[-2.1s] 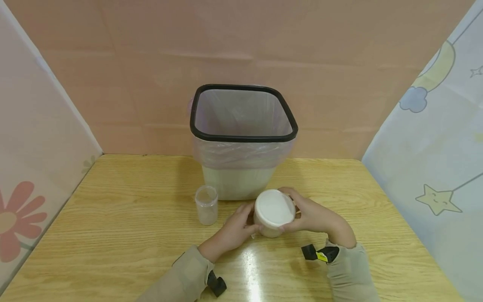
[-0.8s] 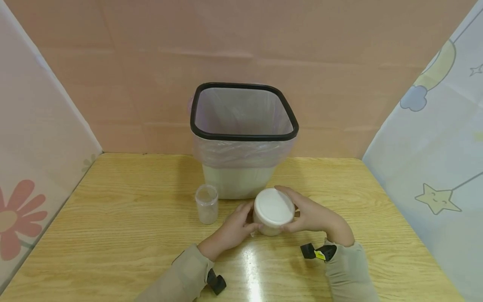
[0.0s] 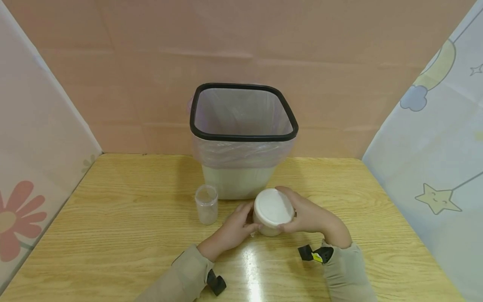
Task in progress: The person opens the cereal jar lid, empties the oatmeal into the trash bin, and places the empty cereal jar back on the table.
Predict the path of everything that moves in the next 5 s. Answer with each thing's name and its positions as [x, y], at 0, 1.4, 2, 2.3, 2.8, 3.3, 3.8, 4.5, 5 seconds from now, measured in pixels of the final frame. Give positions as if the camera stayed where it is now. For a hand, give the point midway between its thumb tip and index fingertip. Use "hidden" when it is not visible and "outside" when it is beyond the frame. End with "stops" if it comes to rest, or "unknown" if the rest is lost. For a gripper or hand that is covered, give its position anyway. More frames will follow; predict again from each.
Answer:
white round jar lid: [274, 206] [273, 207] [274, 206] [274, 205] [273, 207] [274, 204] [282, 198] [304, 187] [283, 192]
right hand: [280, 210] [281, 209] [281, 210] [280, 209] [278, 211] [279, 208] [288, 202] [309, 187] [309, 194]

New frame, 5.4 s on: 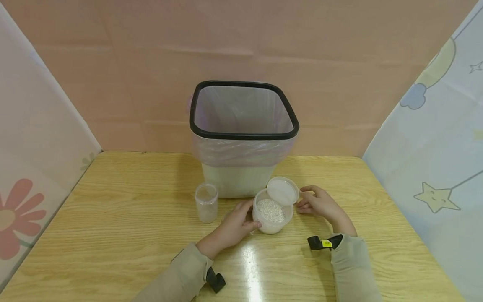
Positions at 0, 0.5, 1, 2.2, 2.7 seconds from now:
clear plastic oatmeal jar: [272, 211] [273, 212] [272, 212] [280, 196] [282, 191]
left hand: [263, 213] [264, 212] [263, 212] [268, 198] [266, 191]
right hand: [306, 193] [298, 202] [286, 211] [299, 198] [304, 194]

